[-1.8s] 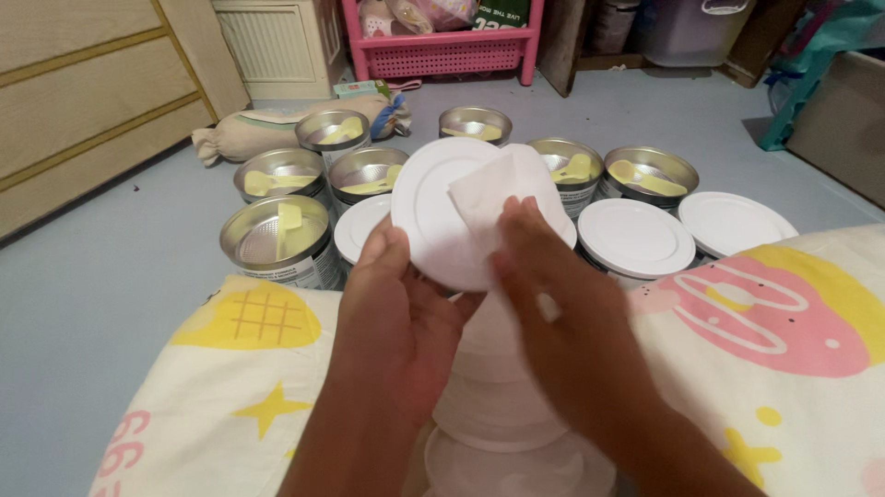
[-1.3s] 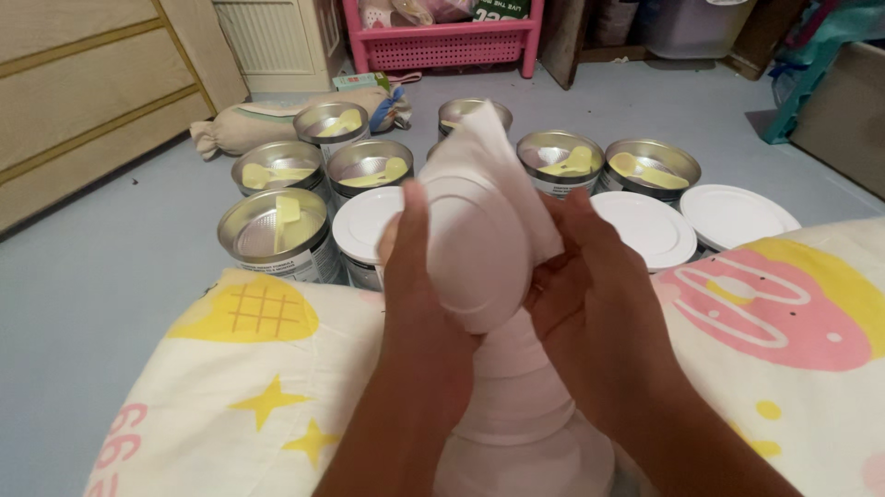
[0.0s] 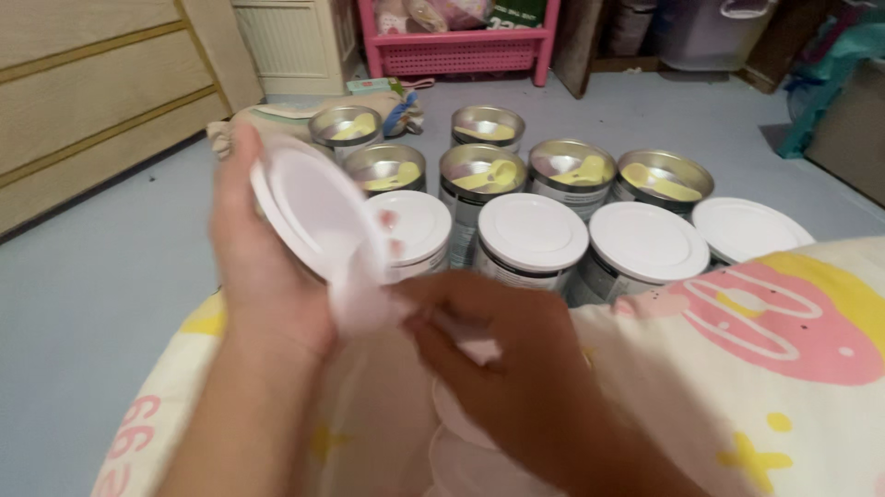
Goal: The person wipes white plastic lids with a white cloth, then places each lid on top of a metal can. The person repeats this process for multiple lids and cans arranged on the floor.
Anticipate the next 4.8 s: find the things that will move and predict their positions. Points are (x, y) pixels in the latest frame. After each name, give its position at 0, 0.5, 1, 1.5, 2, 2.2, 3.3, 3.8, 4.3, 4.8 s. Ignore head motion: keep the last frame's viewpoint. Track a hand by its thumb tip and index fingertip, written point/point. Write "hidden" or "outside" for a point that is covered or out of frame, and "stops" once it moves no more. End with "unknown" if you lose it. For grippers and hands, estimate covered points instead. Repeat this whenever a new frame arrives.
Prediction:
white plastic lid: (318, 214) (285, 228) (285, 215) (279, 213) (289, 211) (288, 208) (289, 214) (293, 222) (305, 217) (289, 207)
white cloth: (371, 301) (328, 234) (350, 235) (339, 239) (359, 212) (355, 211) (357, 219) (360, 241) (378, 218) (374, 207)
left hand: (240, 131)/(322, 155) (268, 184)/(218, 198) (269, 221)/(254, 207) (250, 219)/(239, 217) (253, 209)/(249, 212) (247, 210)/(236, 210) (244, 215)/(229, 216) (256, 229)/(262, 208) (293, 211)/(267, 192) (318, 225)/(264, 188)
right hand: (422, 320)/(410, 299) (293, 192)/(321, 201) (307, 221)/(317, 206) (334, 196)/(345, 186) (336, 189)/(354, 184) (326, 196)/(347, 193) (321, 203)/(333, 195) (322, 208)/(330, 207) (324, 239)/(329, 190) (311, 202)/(320, 162)

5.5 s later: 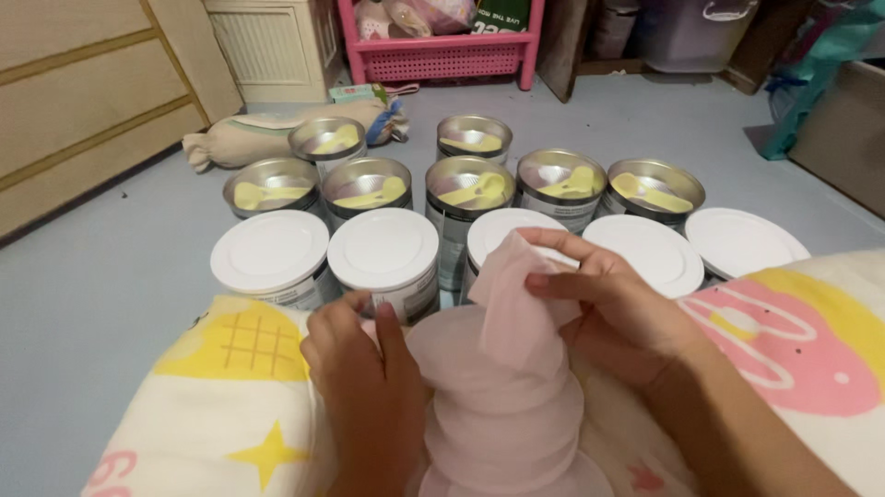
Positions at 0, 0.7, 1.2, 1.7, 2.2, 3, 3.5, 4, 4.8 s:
white cloth: (520, 301) (520, 269) (530, 267) (540, 264) (575, 219) (489, 206) (534, 178) (527, 215) (491, 210)
white plastic lid: (470, 348) (484, 348) (493, 362) (498, 369) (403, 284) (467, 281) (478, 232) (477, 236) (480, 274)
left hand: (386, 315)/(372, 304) (487, 355)/(449, 335) (425, 353)/(397, 326) (410, 347)/(395, 352) (396, 311)/(405, 295) (406, 254)/(476, 257) (410, 229)/(479, 214) (398, 250)/(463, 231) (425, 256)/(481, 258)
right hand: (534, 283)/(514, 242) (545, 256)/(539, 242) (558, 257)/(554, 240) (566, 254)/(563, 234) (605, 214)/(612, 208) (477, 268)/(472, 237) (508, 255)/(514, 221) (492, 270)/(507, 260) (466, 292)/(470, 254)

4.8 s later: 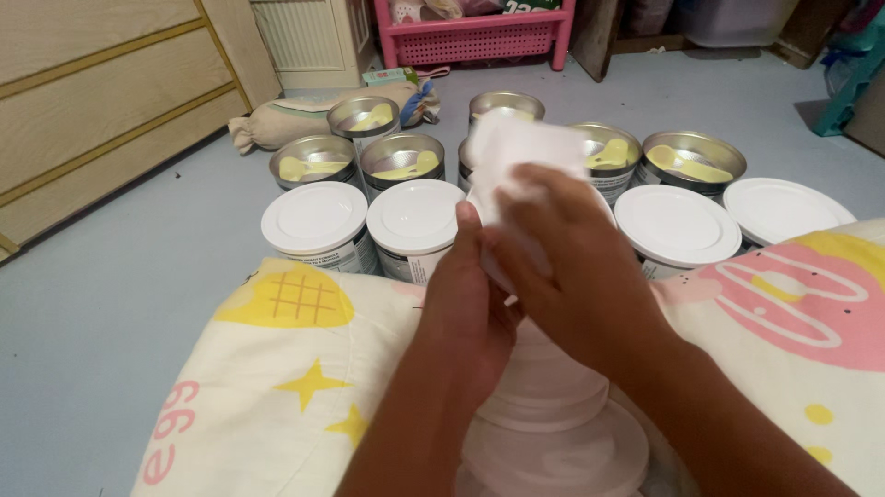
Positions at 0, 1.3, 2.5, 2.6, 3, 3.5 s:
white cloth: (526, 159) (560, 207) (539, 176) (535, 181) (487, 207) (534, 163)
white plastic lid: (512, 232) (510, 225) (457, 213) (453, 210) (458, 214) (491, 236)
left hand: (460, 212)/(512, 217) (431, 173)/(479, 201) (384, 199)/(460, 175) (373, 193)/(452, 161) (364, 214)/(451, 183) (421, 209)/(517, 207)
right hand: (500, 236)/(504, 203) (537, 211)/(525, 194) (478, 251)/(513, 190) (472, 256)/(510, 199) (444, 296)/(452, 230) (447, 272)/(481, 180)

